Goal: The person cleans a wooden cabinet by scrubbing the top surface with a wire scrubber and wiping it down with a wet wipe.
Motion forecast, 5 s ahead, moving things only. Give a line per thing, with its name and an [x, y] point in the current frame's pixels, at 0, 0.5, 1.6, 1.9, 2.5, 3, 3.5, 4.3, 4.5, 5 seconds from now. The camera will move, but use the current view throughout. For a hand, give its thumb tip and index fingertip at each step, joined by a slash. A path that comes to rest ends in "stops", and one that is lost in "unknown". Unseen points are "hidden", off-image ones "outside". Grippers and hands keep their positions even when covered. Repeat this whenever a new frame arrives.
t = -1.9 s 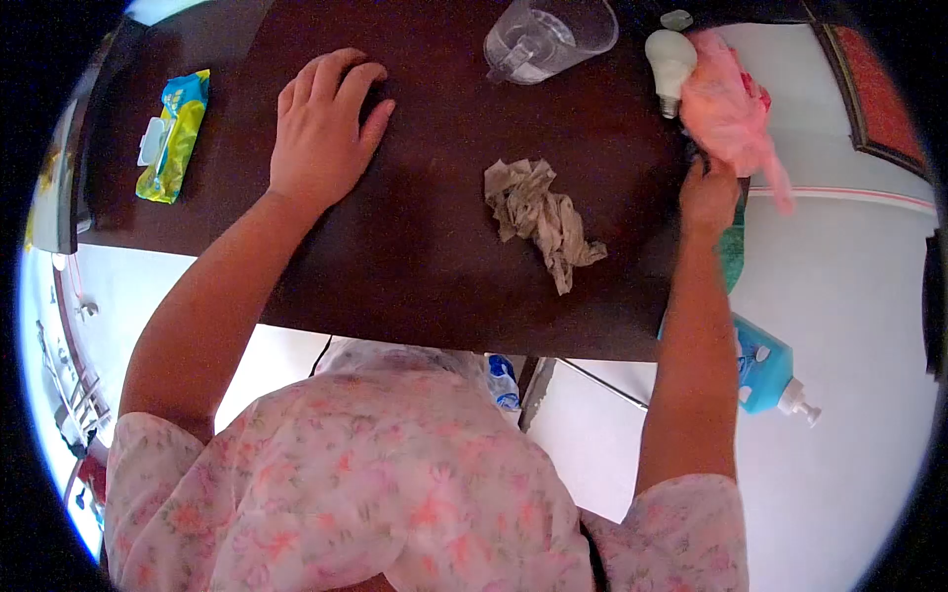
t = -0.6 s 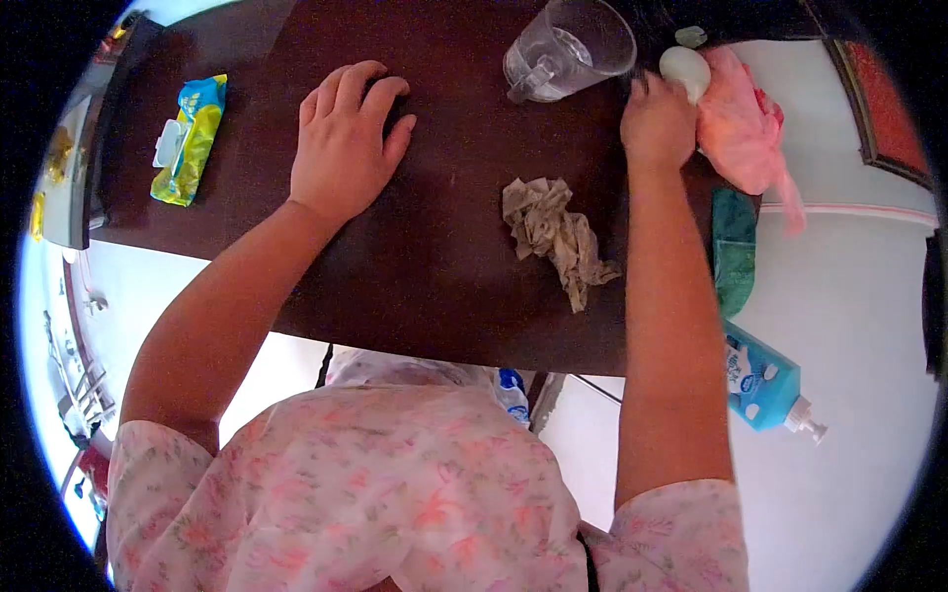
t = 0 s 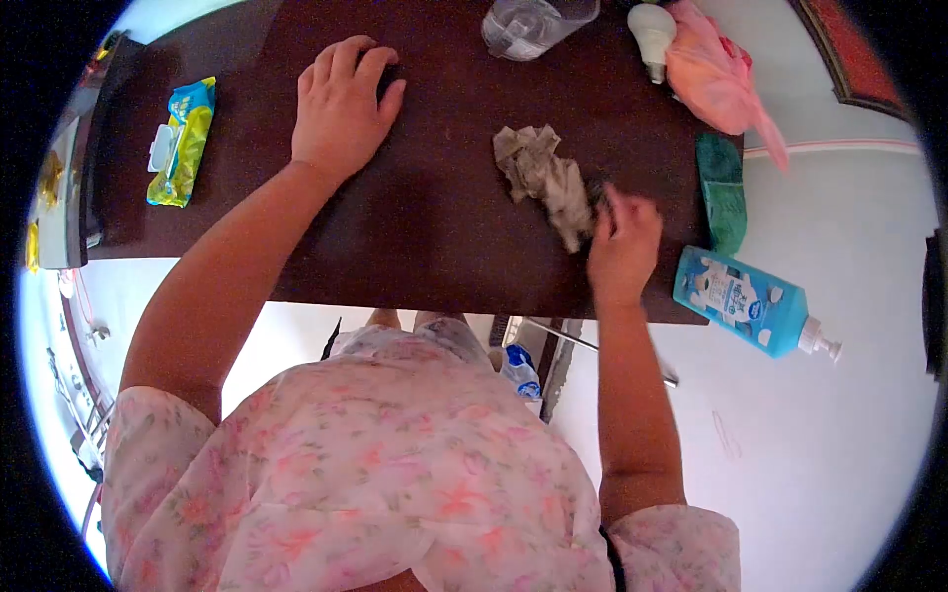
dark steel wire scrubber: [598, 194] [575, 182] [623, 264] [604, 255] [546, 212] [550, 166] [524, 250] [539, 255] [612, 147] [604, 235]
crumpled dirty wet wipe: [545, 179] [545, 179] [485, 218] [329, 208] [300, 231] stops
left hand: [395, 79]/[390, 49] [398, 80]/[393, 50] [477, 235]/[485, 207] [311, 221]/[312, 192] [280, 242]/[274, 217] [281, 242]/[270, 222] [283, 238]/[274, 216] stops
right hand: [601, 210]/[608, 190] [585, 186]/[589, 170] [627, 274]/[637, 257] [607, 273]/[617, 254] [552, 226]/[555, 205] [556, 194]/[560, 174] [537, 257]/[539, 237] [550, 272]/[549, 250] [613, 151]/[619, 139] [605, 247]/[610, 230]

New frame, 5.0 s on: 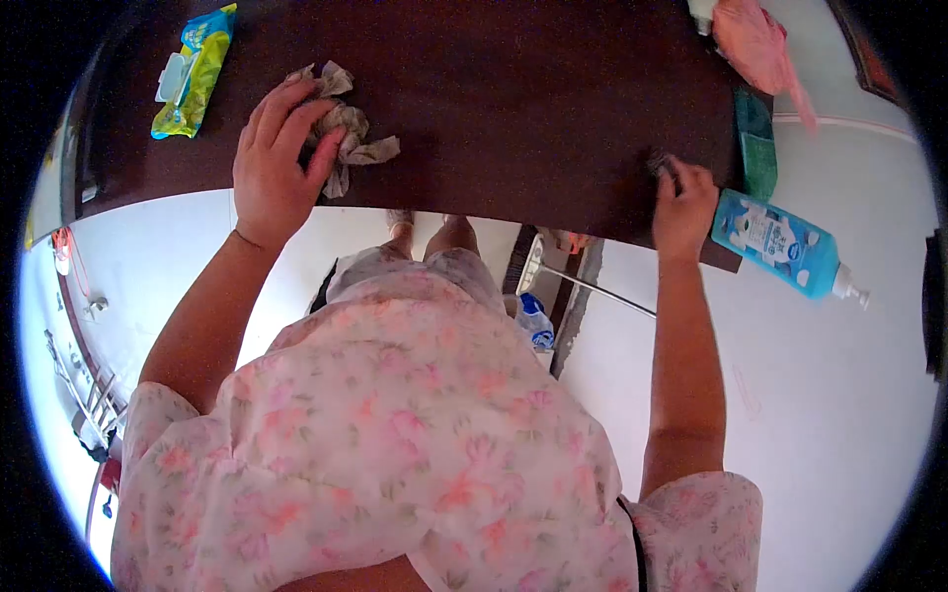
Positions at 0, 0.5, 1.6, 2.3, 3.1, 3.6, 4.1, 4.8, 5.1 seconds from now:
dark steel wire scrubber: [659, 163] [665, 208] [675, 178] [696, 167] [701, 166] [696, 145] [711, 65] [675, 167] [666, 146]
right hand: [661, 174]/[665, 159] [661, 220]/[669, 207] [679, 189]/[684, 180] [699, 173]/[707, 166] [702, 168]/[709, 168] [693, 152]/[702, 143] [711, 68]/[717, 64] [680, 178]/[682, 161] [673, 151]/[674, 134]

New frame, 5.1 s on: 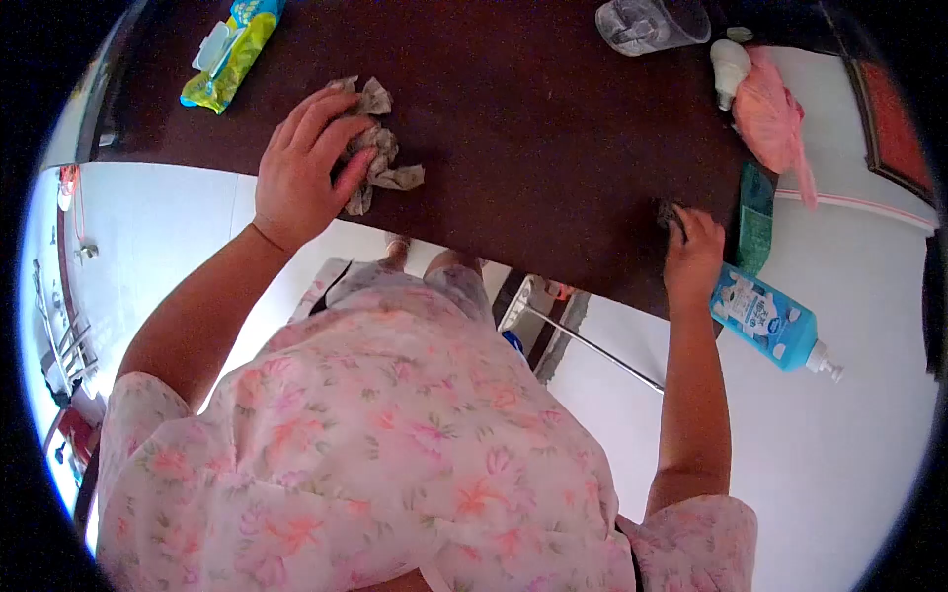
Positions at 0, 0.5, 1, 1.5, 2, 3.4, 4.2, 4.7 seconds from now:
dark steel wire scrubber: [668, 215] [662, 201] [659, 137] [596, 111] [599, 74] [660, 365] [663, 389] [656, 396]
crumpled dirty wet wipe: [379, 148] [380, 149] [381, 150] [380, 149] [378, 147] [678, 266] [732, 127] [707, 95]
left hand: [362, 142]/[363, 115] [362, 146]/[365, 119] [363, 149]/[363, 122] [361, 148]/[363, 118] [364, 148]/[361, 121] [643, 304]/[673, 279] [720, 149]/[730, 126] [697, 117]/[704, 92]
right hand: [674, 220]/[678, 204] [673, 211]/[675, 193] [662, 154]/[664, 136] [610, 122]/[612, 103] [606, 85]/[609, 68] [656, 374]/[667, 364] [662, 395]/[667, 386] [654, 402]/[661, 392]

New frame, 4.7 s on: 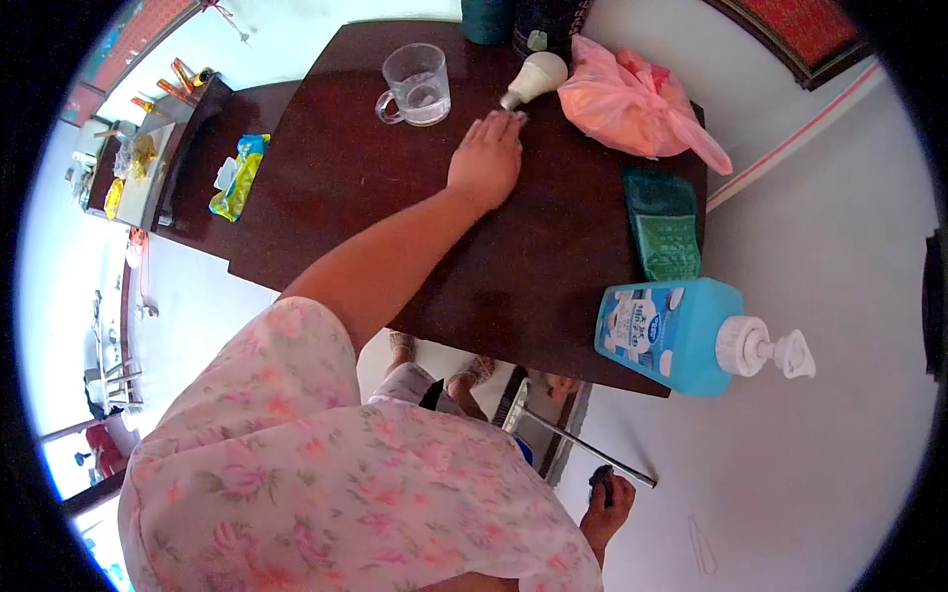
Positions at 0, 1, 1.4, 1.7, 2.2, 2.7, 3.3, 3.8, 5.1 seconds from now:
dark steel wire scrubber: [601, 481] [589, 462] [586, 452] [597, 463] [603, 464] [612, 488] [598, 479] [595, 487] [562, 428]
crumpled dirty wet wipe: [518, 117] [619, 196] [342, 145] [224, 236] [477, 259] [583, 177] [581, 346] [645, 368] [458, 272]
left hand: [516, 143]/[517, 116] [604, 228]/[619, 201] [351, 171]/[347, 143] [245, 242]/[236, 230] [484, 313]/[484, 273] [575, 224]/[592, 191] [549, 374]/[582, 351] [598, 400]/[648, 385] [450, 292]/[470, 265]
right hand: [599, 489]/[609, 476] [586, 472]/[593, 458] [585, 463]/[590, 446] [594, 470]/[603, 457] [602, 473]/[610, 458] [606, 498]/[618, 484] [593, 489]/[607, 473] [590, 494]/[603, 480] [561, 437]/[570, 409]

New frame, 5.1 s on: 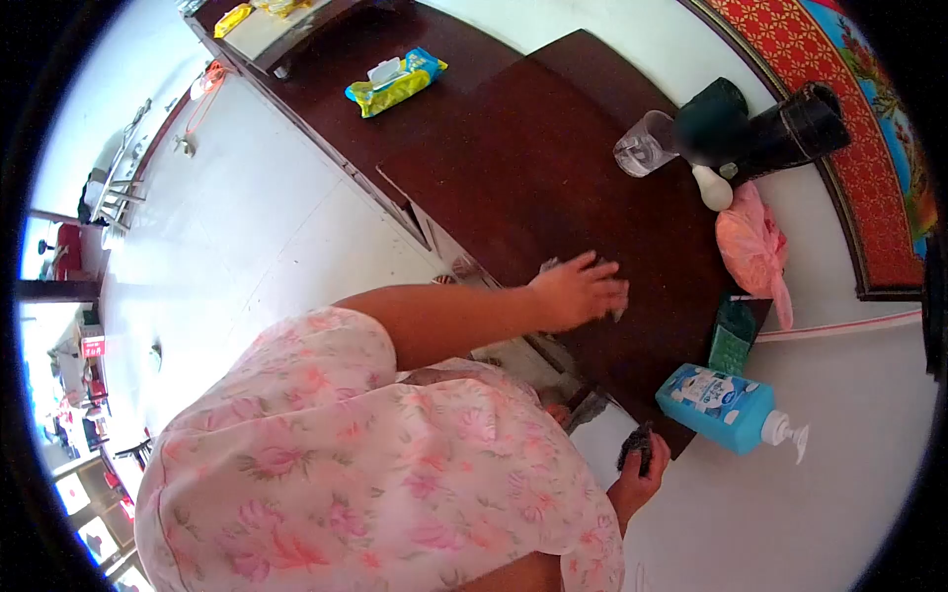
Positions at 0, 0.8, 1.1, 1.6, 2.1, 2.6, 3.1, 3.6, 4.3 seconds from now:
dark steel wire scrubber: [635, 447] [618, 390] [608, 370] [594, 376] [586, 395] [571, 412] [581, 394] [575, 440] [627, 413]
crumpled dirty wet wipe: [610, 300] [533, 125] [598, 144] [478, 60] [607, 119] [650, 94] [606, 42] [579, 36] [385, 160]
left hand: [596, 312]/[621, 301] [523, 147]/[546, 140] [581, 156]/[601, 144] [466, 71]/[479, 57] [581, 131]/[606, 123] [632, 92]/[648, 86] [595, 47]/[599, 37] [567, 45]/[561, 38] [377, 186]/[371, 165]
right hand: [633, 453]/[646, 435] [620, 387]/[630, 378] [612, 360]/[622, 355] [598, 375]/[612, 368] [583, 391]/[594, 390] [563, 412]/[579, 410] [579, 392]/[595, 391] [573, 442]/[583, 438] [625, 418]/[632, 397]

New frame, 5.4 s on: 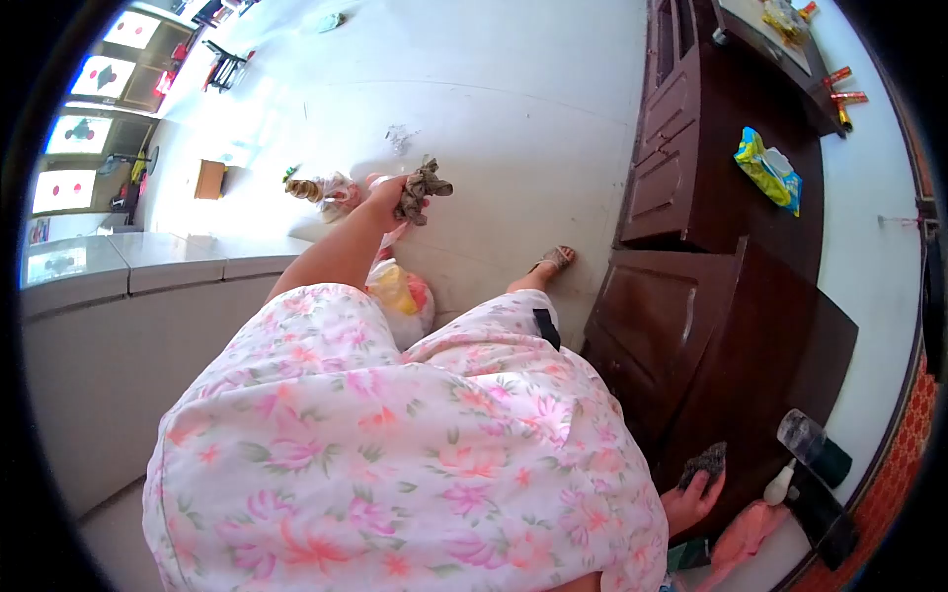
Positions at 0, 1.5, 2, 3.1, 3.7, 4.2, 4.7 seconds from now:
dark steel wire scrubber: [704, 466] [679, 499] [708, 467] [710, 505] [698, 506] stops
yellow and blue wet wipes pack: [769, 170] [769, 170] [769, 170] [772, 177] [748, 175] stops
left hand: [416, 173]/[424, 183] [704, 197]/[712, 198] [720, 174]/[727, 177] [778, 173]/[782, 178] [767, 174]/[764, 169] stops
right hand: [706, 472]/[719, 458] [683, 514]/[687, 496] [713, 485]/[715, 464] [725, 495]/[714, 514] [712, 499]/[697, 520] stops

